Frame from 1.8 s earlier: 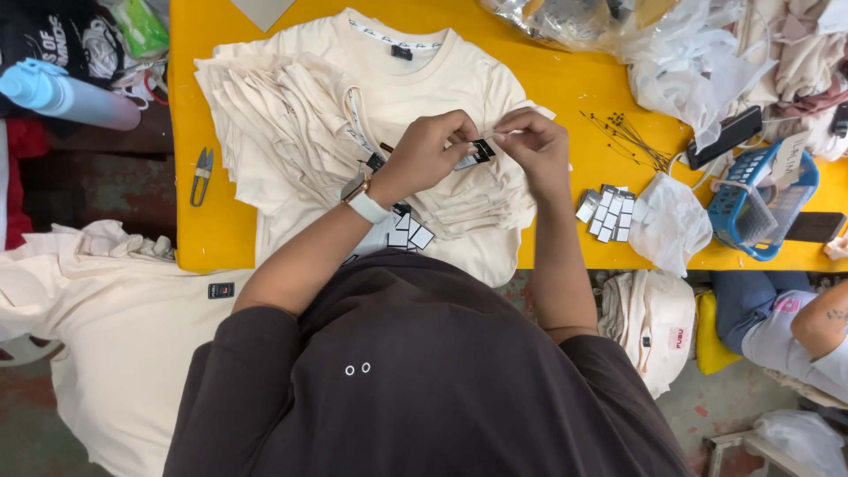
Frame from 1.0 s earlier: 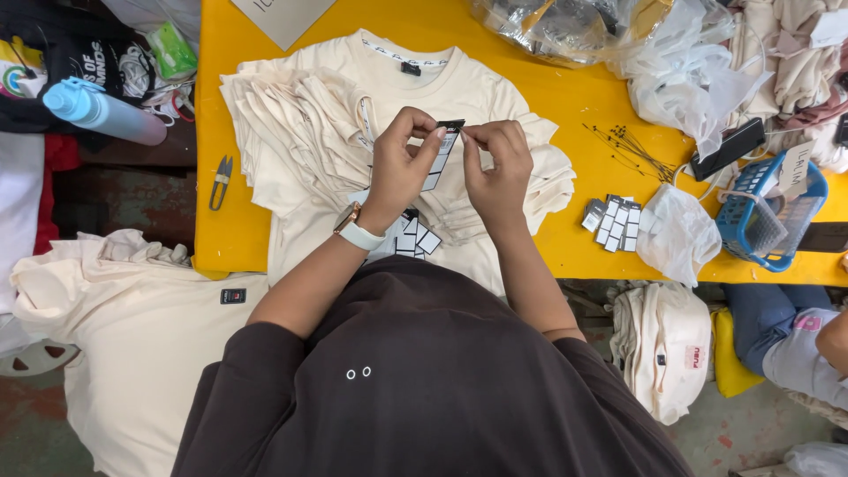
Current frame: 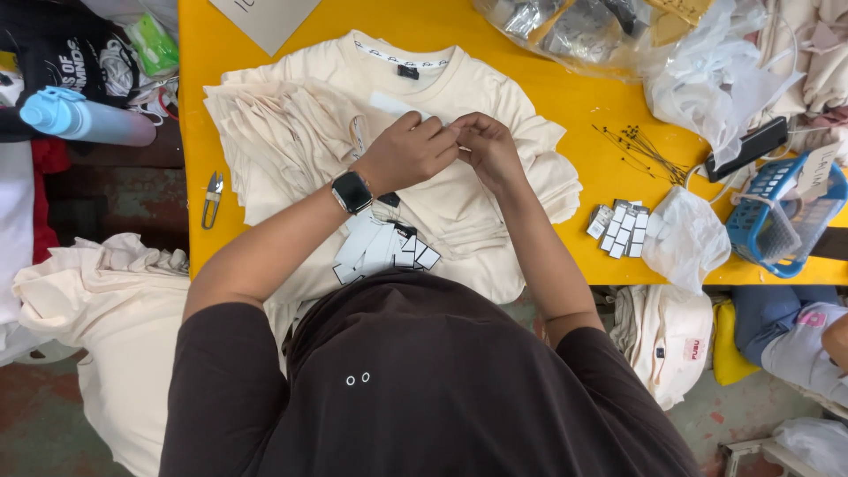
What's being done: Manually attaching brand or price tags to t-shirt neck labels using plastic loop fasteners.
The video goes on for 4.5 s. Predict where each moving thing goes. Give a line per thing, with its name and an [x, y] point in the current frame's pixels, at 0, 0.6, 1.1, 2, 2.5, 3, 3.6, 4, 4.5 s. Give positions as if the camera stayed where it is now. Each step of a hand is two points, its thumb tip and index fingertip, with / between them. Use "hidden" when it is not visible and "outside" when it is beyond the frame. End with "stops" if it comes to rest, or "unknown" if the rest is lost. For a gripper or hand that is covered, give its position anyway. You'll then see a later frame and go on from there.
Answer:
black and white hang tags: [398, 109] [384, 68] [424, 104] [418, 119] [433, 117] [415, 119] [408, 96] [407, 107] [406, 106]
thin black loop fastener: [457, 135] [439, 83] [437, 67] [417, 76] [424, 70] [425, 81] [404, 75] stops
left hand: [457, 135]/[449, 144] [440, 86]/[435, 91] [416, 97]/[417, 85] [403, 72]/[403, 77] [424, 105]/[426, 105] [453, 134]/[458, 138] [429, 119]/[432, 122] [401, 78]/[410, 81] [405, 83]/[413, 87]
right hand: [456, 132]/[450, 124] [443, 90]/[435, 79] [447, 41]/[459, 46] [420, 79]/[419, 75] [427, 78]/[425, 60] [411, 69]/[406, 59] [384, 59]/[383, 55] [410, 67]/[405, 54] [415, 68]/[408, 66]

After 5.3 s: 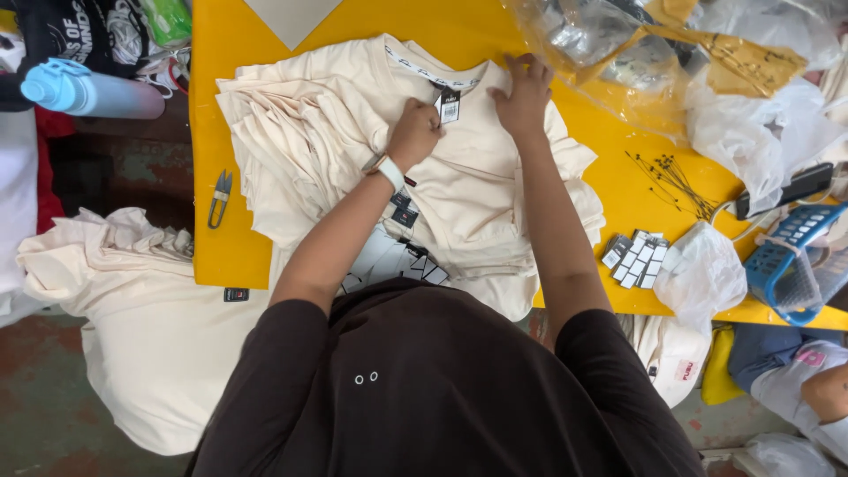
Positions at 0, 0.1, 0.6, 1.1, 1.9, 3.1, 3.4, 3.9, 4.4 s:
black and white hang tags: hidden hidden hidden hidden [620, 262] [652, 251] [622, 277] [534, 283] [481, 284]
thin black loop fastener: hidden hidden hidden hidden hidden [699, 249] [698, 253] [583, 276] [505, 276]
cream t-shirt: [464, 156] [466, 159] [443, 210] [486, 237] [451, 196] [451, 196] [451, 196] hidden hidden
left hand: [443, 130]/[435, 130] [444, 121]/[433, 123] [396, 156]/[397, 136] [495, 234]/[505, 219] [627, 260]/[613, 259] [659, 247]/[654, 247] [640, 261]/[630, 264] [552, 261]/[550, 248] [496, 264]/[485, 262]
right hand: [489, 89]/[506, 54] [498, 99]/[498, 87] [471, 266]/[459, 259] [601, 264]/[621, 256] [646, 262]/[669, 248] [723, 258]/[722, 254] [783, 267]/[777, 268] [582, 277]/[592, 275] [515, 272]/[510, 275]

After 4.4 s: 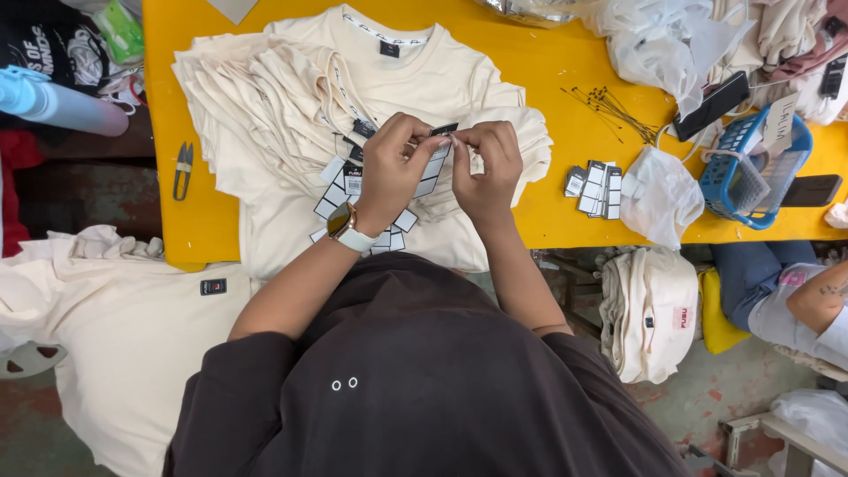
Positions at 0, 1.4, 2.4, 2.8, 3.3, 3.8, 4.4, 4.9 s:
black and white hang tags: [433, 159] [393, 94] [383, 106] [388, 104] [387, 99] [379, 80] stops
thin black loop fastener: [450, 136] [413, 36] [399, 49] [398, 46] [378, 60] stops
left hand: [442, 134]/[431, 134] [397, 85]/[393, 76] [390, 52]/[388, 56] [387, 67]/[387, 60] [376, 92]/[381, 98] [372, 59]/[370, 57] [372, 59]/[371, 54] [375, 63]/[368, 65]
right hand: [458, 132]/[454, 134] [424, 2]/[432, 12] [409, 58]/[401, 30] [411, 54]/[407, 33] [369, 42]/[369, 40] [382, 40]/[378, 35] [385, 43]/[376, 29] [380, 49]/[373, 42]

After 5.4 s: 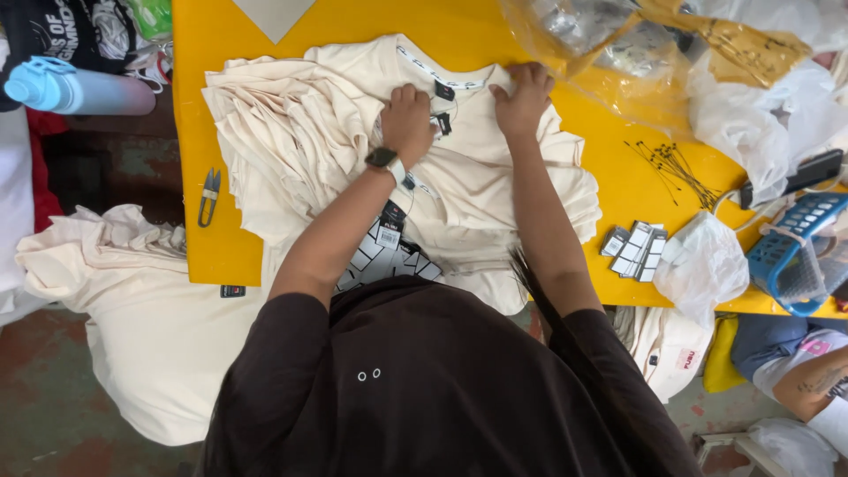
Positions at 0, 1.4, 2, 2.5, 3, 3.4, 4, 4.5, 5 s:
black and white hang tags: [439, 125] [403, 185] stops
black and white hang tags: hidden hidden [612, 265] [638, 272] [634, 272] [629, 273] [486, 264] [431, 248] [433, 228]
thin black loop fastener: hidden hidden hidden [675, 197] [683, 245] [714, 237] [520, 256] [459, 226] [448, 222]
cream t-shirt: [466, 146] [448, 213] [448, 213] [448, 213] [448, 213] [448, 213] hidden hidden hidden
left hand: [438, 128]/[424, 103] [589, 272]/[586, 271] [618, 256]/[604, 260] [654, 253]/[651, 241] [671, 258]/[674, 262] [650, 254]/[647, 247] [493, 243]/[488, 237] [436, 228]/[430, 226] [439, 228]/[438, 230]
right hand: [493, 87]/[509, 67] [615, 262]/[613, 263] [649, 238]/[665, 228] [682, 212]/[688, 208] [690, 250]/[696, 245] [755, 236]/[767, 225] [532, 260]/[511, 248] [462, 231]/[466, 225] [450, 220]/[453, 214]

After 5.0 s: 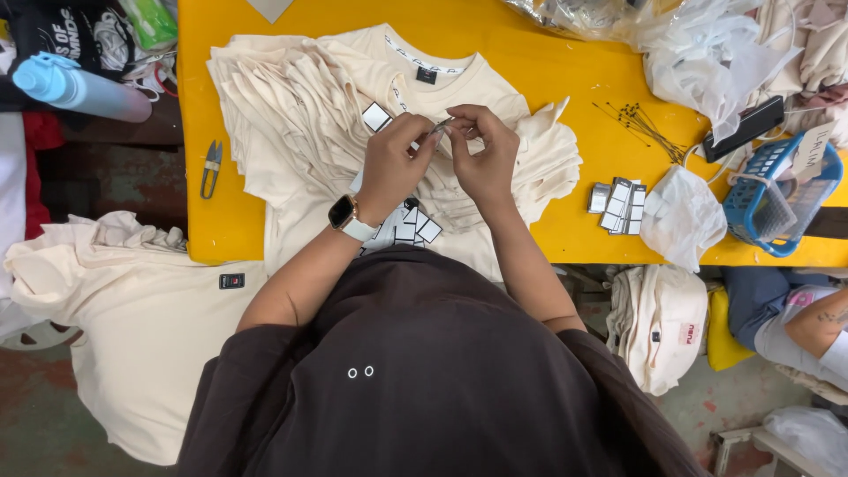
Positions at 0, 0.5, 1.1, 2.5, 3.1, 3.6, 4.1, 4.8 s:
black and white hang tags: [431, 135] [411, 88] hidden [417, 104] [391, 103] [390, 103] [388, 101] [395, 81]
thin black loop fastener: [444, 126] [473, 119] [434, 73] [438, 71] [442, 86] [433, 69] [437, 76] [429, 84]
cream t-shirt: [431, 97] [431, 97] [431, 97] [436, 96] [439, 98] [438, 90] [438, 80] [455, 79]
left hand: [436, 135]/[435, 135] [470, 116]/[463, 124] [407, 98]/[410, 86] [414, 78]/[420, 73] [410, 78]/[418, 76] [413, 80]/[421, 75] [422, 77]/[422, 75] [425, 110]/[444, 115]
right hand: [446, 127]/[448, 113] [469, 117]/[466, 119] [448, 82]/[442, 76] [451, 81]/[451, 62] [455, 94]/[448, 83] [442, 72]/[442, 56] [446, 86]/[450, 64] [409, 69]/[408, 62]

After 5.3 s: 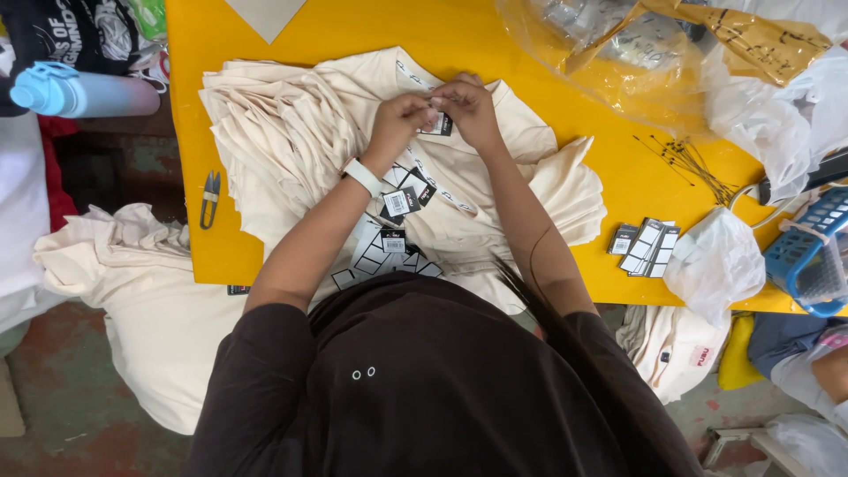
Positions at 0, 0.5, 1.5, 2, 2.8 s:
black and white hang tags: [436, 123] [433, 122] [407, 115] [438, 118] [433, 119]
thin black loop fastener: [433, 101] [436, 104] [457, 106] [443, 100] [440, 102]
left hand: [436, 112]/[434, 110] [430, 108]/[432, 109] [445, 147]/[442, 154] [435, 103]/[435, 105] [434, 105]/[434, 106]
right hand: [433, 98]/[430, 93] [442, 99]/[436, 100] [456, 88]/[457, 90] [451, 95]/[453, 97] [445, 98]/[444, 105]

